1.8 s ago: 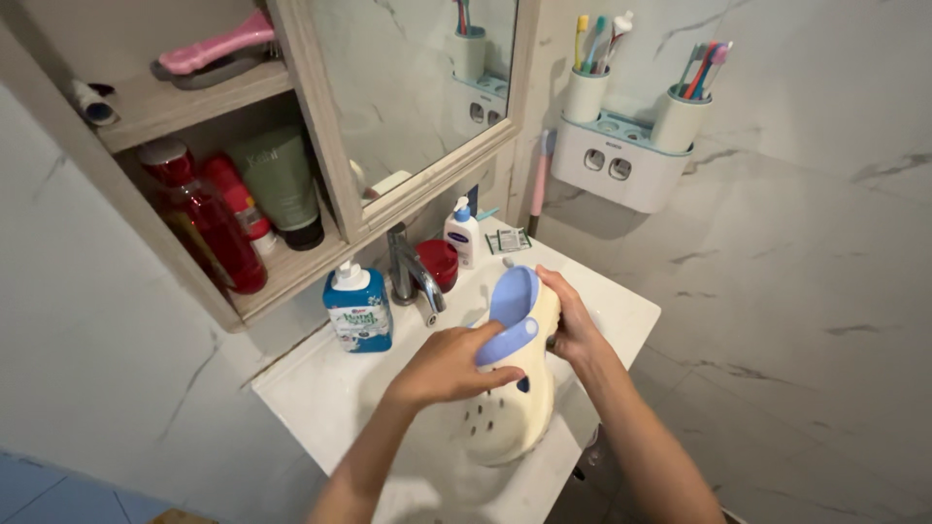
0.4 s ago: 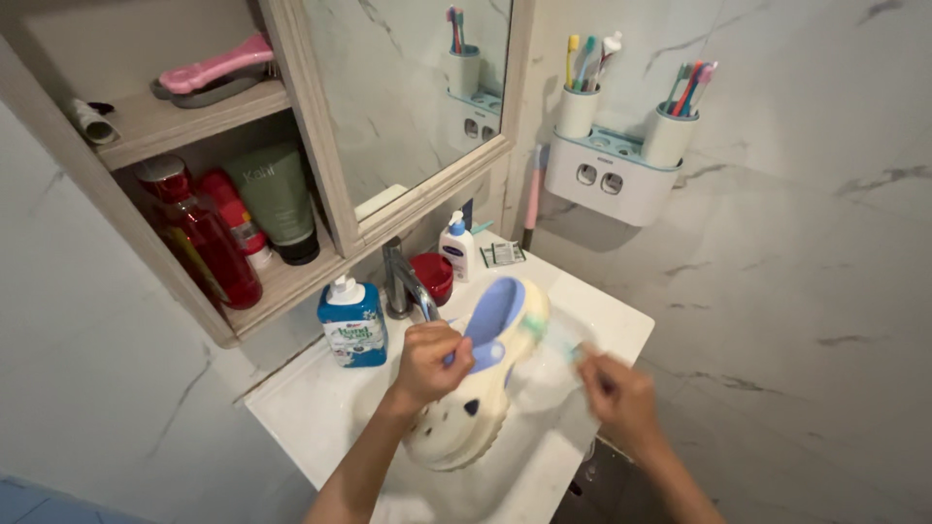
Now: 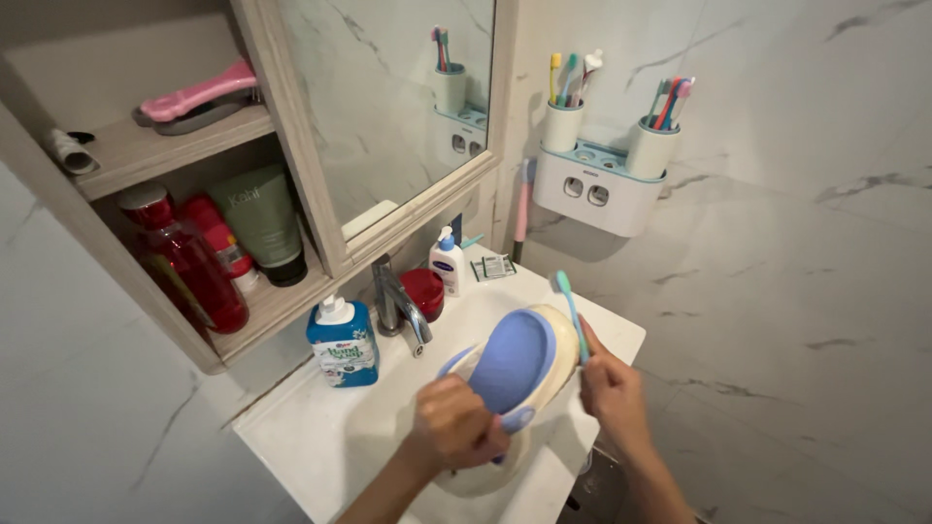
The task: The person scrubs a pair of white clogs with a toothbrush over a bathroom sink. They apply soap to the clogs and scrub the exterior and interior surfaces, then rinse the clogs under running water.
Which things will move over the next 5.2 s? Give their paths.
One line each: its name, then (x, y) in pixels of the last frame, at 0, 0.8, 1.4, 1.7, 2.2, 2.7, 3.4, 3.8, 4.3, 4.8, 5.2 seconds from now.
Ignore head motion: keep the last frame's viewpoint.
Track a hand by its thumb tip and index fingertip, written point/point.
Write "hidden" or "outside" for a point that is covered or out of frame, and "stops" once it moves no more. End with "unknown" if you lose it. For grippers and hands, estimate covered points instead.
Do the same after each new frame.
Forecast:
white clog with blue strap: (513, 376) (476, 401) (475, 404) (461, 423) (458, 425) (463, 434) (493, 397) (475, 396) (502, 412) (503, 377) (501, 377)
mint green toothbrush: (575, 323) (495, 347) (512, 360) (509, 377) (524, 369) (522, 379) (528, 371) (536, 407) (542, 381) (549, 384) (548, 402)
left hand: (493, 413)/(473, 427) (447, 373)/(440, 327) (426, 346)/(465, 317) (423, 334)/(473, 335) (434, 337)/(485, 343) (441, 355)/(493, 349) (449, 357)/(461, 323) (446, 377)/(443, 333) (508, 406)/(473, 350) (512, 388)/(495, 370) (527, 385)/(489, 368)
right hand: (585, 357)/(573, 321) (534, 387)/(521, 353) (544, 386)/(532, 370) (542, 394)/(528, 377) (561, 379)/(541, 364) (557, 387)/(542, 376) (557, 407)/(549, 384) (551, 416)/(542, 393) (569, 398)/(558, 379) (576, 416)/(575, 415) (572, 421)/(576, 397)

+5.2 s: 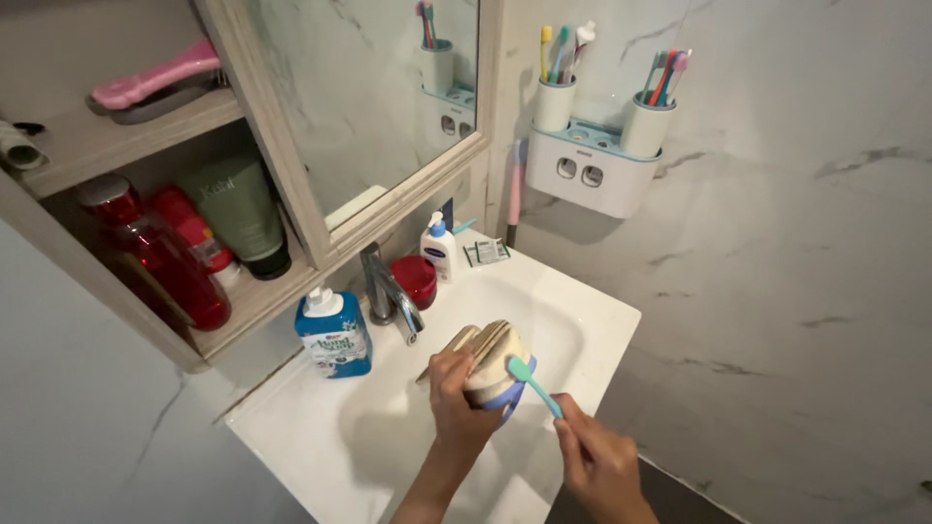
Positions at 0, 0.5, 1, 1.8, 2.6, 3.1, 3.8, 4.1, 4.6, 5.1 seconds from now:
white clog with blue strap: (489, 367) (497, 366) (506, 385) (507, 402) (513, 409) (478, 393) (482, 414) stops
mint green toothbrush: (539, 390) (554, 364) (541, 388) (556, 377) (553, 294) (512, 327) (518, 345) (528, 313) (531, 345) (532, 364)
left hand: (516, 373)/(476, 359) (517, 374)/(475, 355) (515, 384)/(485, 335) (496, 379)/(478, 327) (512, 418)/(478, 315) (467, 355)/(440, 282) (465, 357)/(478, 287) (468, 354)/(479, 287) (469, 374)/(488, 292) (464, 383)/(484, 296)
right hand: (564, 408)/(567, 384) (574, 398)/(574, 379) (567, 400)/(559, 382) (576, 395)/(574, 381) (527, 336)/(522, 334) (547, 371)/(532, 331) (563, 371)/(542, 347) (563, 357)/(552, 328) (571, 371)/(559, 348) (567, 385)/(562, 355)

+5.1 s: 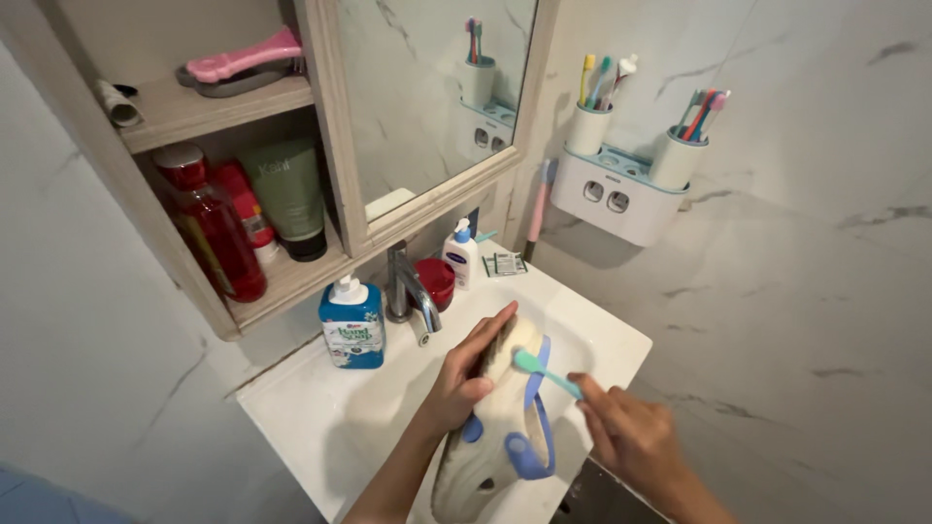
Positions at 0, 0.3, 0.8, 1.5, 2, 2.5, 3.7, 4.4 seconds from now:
white clog with blue strap: (498, 419) (500, 412) (506, 410) (489, 401) (486, 380) (476, 388) (629, 455) outside
mint green toothbrush: (552, 376) (571, 345) (555, 361) (552, 349) (572, 323) (556, 347) (703, 412) (717, 515)
left hand: (491, 383)/(514, 304) (496, 375)/(514, 300) (496, 362)/(513, 294) (494, 340)/(508, 282) (419, 297)/(455, 286) (405, 319)/(430, 308) (630, 392)/(659, 408) (629, 424)/(633, 434)
right hand: (584, 400)/(582, 370) (596, 383)/(594, 358) (588, 383)/(592, 385) (594, 383)/(581, 356) (581, 368)/(578, 331) (578, 386)/(574, 360) (682, 453)/(685, 447) (681, 506)/(683, 519)

